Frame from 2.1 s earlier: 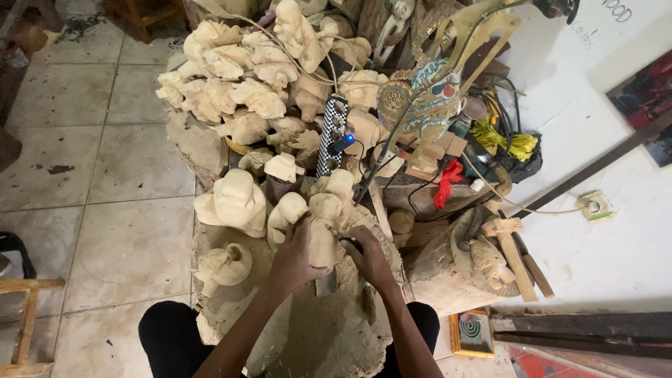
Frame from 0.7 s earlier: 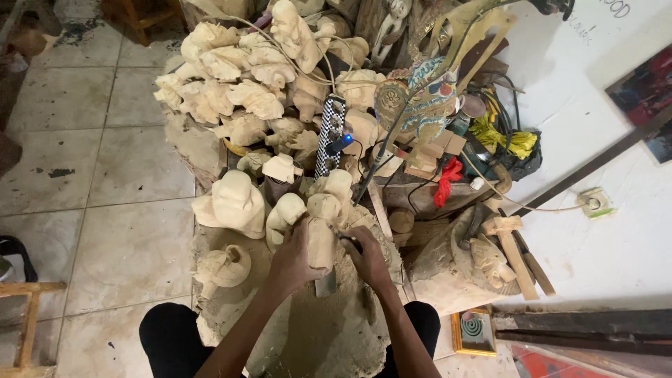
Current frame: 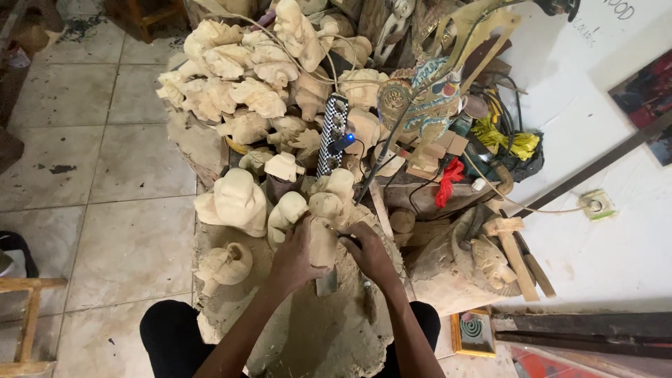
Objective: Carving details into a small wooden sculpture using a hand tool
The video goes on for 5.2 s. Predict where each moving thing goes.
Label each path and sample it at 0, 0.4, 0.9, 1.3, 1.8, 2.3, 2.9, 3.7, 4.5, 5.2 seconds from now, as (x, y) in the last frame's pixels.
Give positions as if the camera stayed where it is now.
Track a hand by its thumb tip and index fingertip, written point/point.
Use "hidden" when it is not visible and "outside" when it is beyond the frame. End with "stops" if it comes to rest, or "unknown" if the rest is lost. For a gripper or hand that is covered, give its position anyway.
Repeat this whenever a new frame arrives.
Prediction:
black rotary carving tool: (351, 240) (350, 239) (344, 248) (345, 251) (345, 250) (343, 255) (343, 259) (344, 257) (344, 263) (347, 253)
right hand: (339, 239)/(342, 235) (337, 237)/(340, 235) (334, 248)/(335, 246) (335, 251)/(336, 248) (338, 248)/(338, 247) (335, 250)/(336, 247) (334, 257)/(334, 254) (334, 256)/(333, 252) (330, 265)/(332, 262) (335, 253)/(337, 251)

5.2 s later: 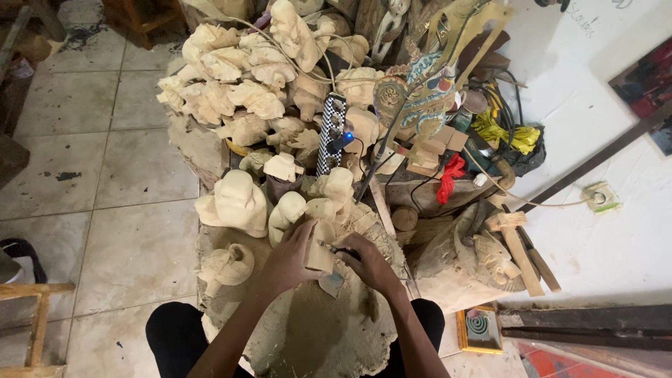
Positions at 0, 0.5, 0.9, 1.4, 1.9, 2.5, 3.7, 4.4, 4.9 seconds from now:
pale wooden figurine with pencil-marked head: (321, 237) (324, 238) (322, 238) (321, 236) (319, 239) (321, 234) (329, 257) (321, 250) (319, 253)
black rotary carving tool: (348, 251) (351, 252) (352, 253) (350, 260) (352, 252) (361, 239) (383, 259) (357, 249) (368, 254)
left hand: (327, 276)/(319, 218) (331, 276)/(322, 220) (323, 277)/(320, 219) (316, 274)/(318, 218) (317, 276)/(316, 218) (334, 250)/(312, 217) (332, 281)/(322, 238) (317, 268)/(304, 233) (292, 232)/(282, 198)
right hand: (335, 251)/(338, 249) (339, 251)/(340, 249) (341, 254)/(341, 250) (339, 266)/(340, 259) (339, 257)/(341, 250) (351, 237)/(352, 233) (345, 245)/(340, 235) (343, 246)/(339, 236) (323, 203)/(317, 176)

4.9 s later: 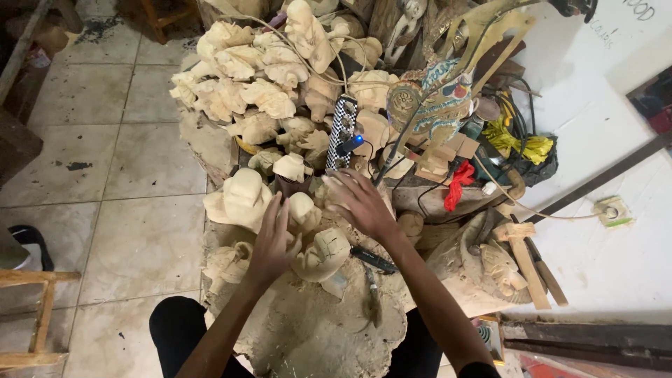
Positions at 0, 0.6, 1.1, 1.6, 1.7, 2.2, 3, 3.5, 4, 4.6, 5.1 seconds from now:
pale wooden figurine with pencil-marked head: (321, 256) (321, 256) (321, 256) (321, 256) (321, 256) (321, 256) (321, 256) (331, 249) (321, 227) stops
black rotary carving tool: (372, 259) (372, 259) (372, 259) (372, 259) (372, 259) (372, 259) (372, 259) (360, 252) (368, 243) (352, 236) (352, 238)
pale wooden figurine with smooth rounded head: (301, 213) (297, 208) (302, 200) (380, 181) (396, 183) (400, 211) (388, 219) (382, 224) stops
left hand: (297, 234)/(289, 199) (305, 226)/(289, 194) (308, 222)/(293, 187) (364, 199)/(376, 154) (382, 199)/(398, 159) (387, 219)/(398, 192) (375, 228)/(381, 204) (344, 269)/(330, 216) (331, 227)/(310, 196) (324, 206)/(315, 188) (334, 214)/(324, 194)
right hand: (330, 206)/(325, 179) (310, 217)/(298, 191) (310, 209)/(300, 179) (372, 200)/(391, 163) (389, 200)/(412, 171) (394, 219)/(412, 197) (386, 224)/(406, 201) (354, 259)/(356, 244) (366, 249)/(368, 233) (348, 238)/(347, 223) (351, 239)/(348, 223)

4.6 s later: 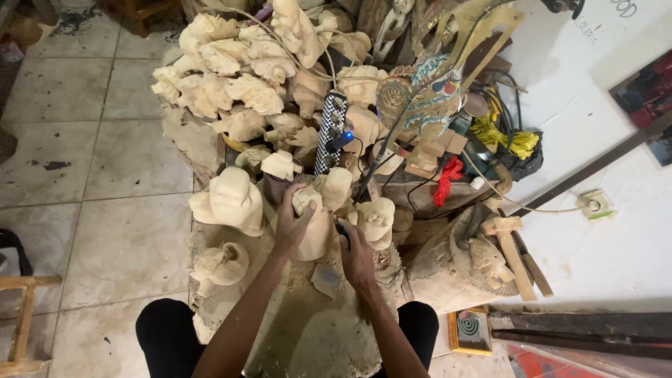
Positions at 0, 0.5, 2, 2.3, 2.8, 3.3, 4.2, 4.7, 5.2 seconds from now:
black rotary carving tool: (343, 234) (343, 236) (343, 243) (342, 243) (341, 245) (339, 248) (346, 241) stops
right hand: (339, 235)/(338, 220) (342, 236)/(340, 221) (342, 243)/(337, 229) (340, 244)/(337, 230) (339, 247)/(335, 233) (339, 247)/(333, 234) (342, 243)/(339, 227) stops

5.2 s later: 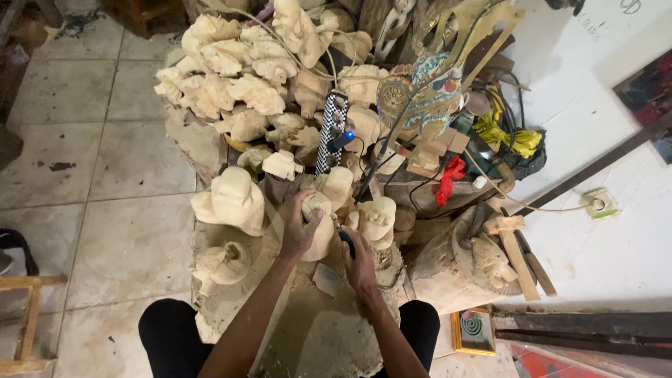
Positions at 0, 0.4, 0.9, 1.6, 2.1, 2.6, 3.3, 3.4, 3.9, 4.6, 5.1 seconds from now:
right hand: (346, 241)/(343, 225) (342, 242)/(339, 228) (339, 244)/(333, 233) (343, 244)/(338, 231) (338, 252)/(335, 237) (341, 245)/(337, 232) stops

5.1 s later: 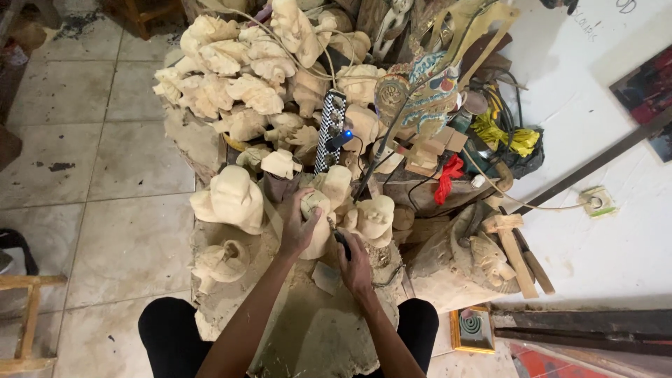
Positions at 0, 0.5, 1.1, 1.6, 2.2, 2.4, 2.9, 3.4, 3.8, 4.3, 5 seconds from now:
black rotary carving tool: (342, 243) (342, 241) (341, 242) (342, 240) (341, 239) (341, 241) (360, 231) (353, 234) (353, 234) (354, 232) (351, 237)
right hand: (339, 242)/(337, 229) (339, 243)/(335, 231) (339, 243)/(335, 229) (335, 240)/(337, 227) (340, 240)/(335, 226) (340, 243)/(334, 227) (354, 233)/(356, 220) (351, 259)/(355, 224) (349, 253)/(360, 216) (353, 256)/(361, 221) (345, 247)/(351, 228)

